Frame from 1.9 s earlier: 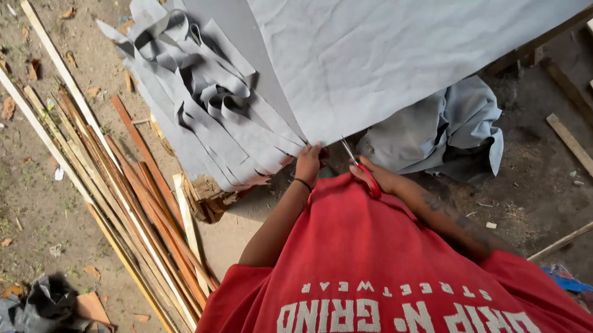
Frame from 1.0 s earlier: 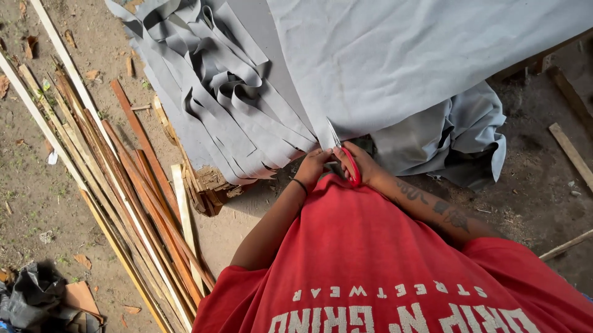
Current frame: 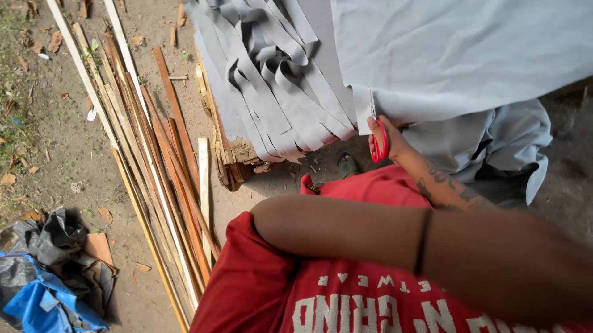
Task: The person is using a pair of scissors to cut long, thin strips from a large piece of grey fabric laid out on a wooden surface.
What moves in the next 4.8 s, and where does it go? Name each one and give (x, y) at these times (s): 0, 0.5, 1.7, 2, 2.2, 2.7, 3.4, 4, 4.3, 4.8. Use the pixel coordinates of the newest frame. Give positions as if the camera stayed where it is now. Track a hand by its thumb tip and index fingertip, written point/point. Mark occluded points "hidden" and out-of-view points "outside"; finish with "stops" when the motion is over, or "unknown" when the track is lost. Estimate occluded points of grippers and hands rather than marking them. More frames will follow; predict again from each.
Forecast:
red-handled scissors: (376, 128) (381, 136) (372, 124) (369, 110) (367, 100) (363, 75) (355, 53) (345, 31) (341, 12) outside
large grey fabric sheet: (454, 51) (454, 51) (461, 36) (459, 32) (455, 31) (470, 1) outside outside stops
long grey fabric strip: hidden hidden (359, 129) (358, 123) (357, 123) (353, 104) (346, 81) (339, 51) (336, 41) (333, 28)
left hand: (510, 220)/(498, 208) (356, 119)/(349, 127) (363, 137)/(359, 139) (362, 139)/(358, 141) (360, 144)/(356, 147) (361, 151)/(356, 152) (348, 128)/(339, 128) (360, 115)/(363, 94) (357, 116)/(362, 94) (354, 111)/(361, 89)
right hand: (368, 118)/(369, 124) (371, 127)/(373, 128) (363, 117)/(366, 129) (359, 105)/(363, 117) (357, 88)/(360, 101) (352, 68)/(358, 81) (342, 43)/(349, 59) (332, 22)/(340, 34) (329, 1)/(335, 14) outside

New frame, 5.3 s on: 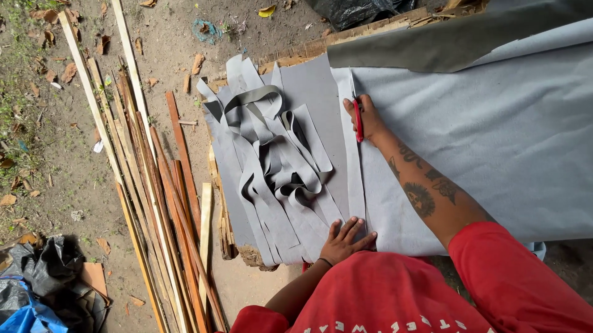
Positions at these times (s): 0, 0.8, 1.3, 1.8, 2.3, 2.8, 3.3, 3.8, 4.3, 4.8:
red-handled scissors: (357, 108) (351, 70) (368, 109) (495, 309) outside outside (422, 316) (414, 302) (402, 273) (392, 248)
large grey fabric sheet: (468, 137) (468, 137) (468, 137) (468, 137) (539, 186) (530, 224) (515, 231) (518, 215) (504, 209) (496, 202)
long grey fabric strip: (352, 153) (348, 150) (352, 152) (353, 162) (329, 184) stops
long grey fabric strip: hidden hidden hidden hidden hidden hidden hidden (399, 297) (388, 284) (379, 266)
left hand: (367, 250)/(377, 234) (369, 262)/(375, 232) (373, 256)/(372, 229) (361, 241)/(358, 230) (407, 275)/(401, 268) (412, 306)/(411, 312) (414, 320)/(409, 327) (400, 321)/(394, 328) (396, 322)/(389, 324) (387, 325)/(378, 322)
right hand: (342, 99)/(350, 104) (340, 57)/(346, 71) (358, 109)/(361, 108) (484, 309)/(479, 298) outside outside/(422, 324) (414, 313)/(412, 311) (402, 297)/(403, 295) (392, 268)/(393, 266) (382, 241)/(384, 245)

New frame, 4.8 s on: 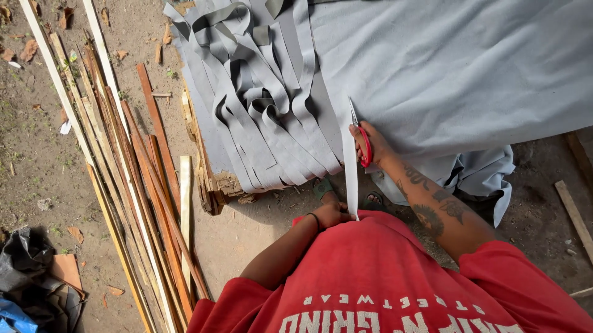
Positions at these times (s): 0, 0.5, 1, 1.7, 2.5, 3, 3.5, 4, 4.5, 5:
red-handled scissors: (359, 133) (354, 98) (346, 76) (331, 22) outside (336, 5) (447, 185) (437, 230) (433, 244) (401, 227)
large grey fabric sheet: (449, 74) (452, 55) (456, 24) (450, 21) (429, 19) (440, 22) (440, 22) (464, 112) (481, 133) (487, 144)
long grey fabric strip: (301, 102) (301, 102) (301, 102) (301, 102) (301, 102) (301, 102) (300, 73) (293, 127) stops
long grey fabric strip: (350, 166) (347, 149) (337, 126) (332, 112) (327, 102) (323, 87) (320, 79) (306, 112) stops
left hand: (359, 219)/(352, 221) (352, 213)/(347, 214) (352, 212)/(343, 216) (348, 213)/(343, 219) (347, 217)/(347, 222) (344, 189)/(337, 192) (328, 99)/(321, 81) (368, 175)/(366, 174) (372, 189)/(370, 185) (377, 203)/(371, 193)
right hand: (349, 124)/(352, 135) (343, 90)/(348, 102) (335, 67)/(338, 78) (321, 9)/(317, 28) outside/(318, 3) (322, 4)/(331, 11) (435, 186)/(435, 186) (425, 230)/(424, 226) (424, 249)/(424, 248) (390, 225)/(385, 218)

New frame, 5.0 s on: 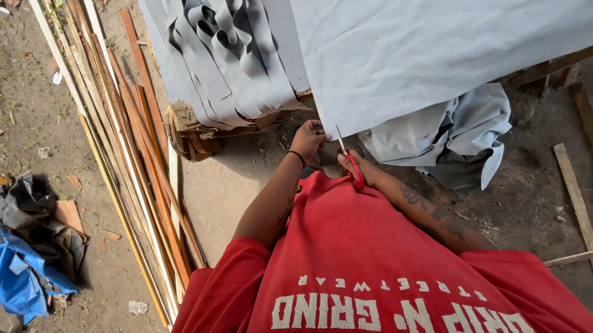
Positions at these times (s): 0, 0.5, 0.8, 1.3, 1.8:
red-handled scissors: (350, 160) (345, 152) (341, 144) (334, 122) (327, 96)
large grey fabric sheet: (426, 51) (417, 48) (415, 42) (414, 18) (419, 1)
partly cut grey fabric strip: hidden (328, 129) (326, 127) (322, 119) (317, 116)
left hand: (329, 137)/(324, 127) (326, 137)/(321, 125) (326, 138)/(320, 127) (327, 144)/(320, 134) (318, 150)/(312, 140)
right hand: (335, 155)/(338, 154) (336, 149)/(337, 153) (330, 138)/(334, 147) (324, 116)/(326, 126) (312, 90)/(321, 101)

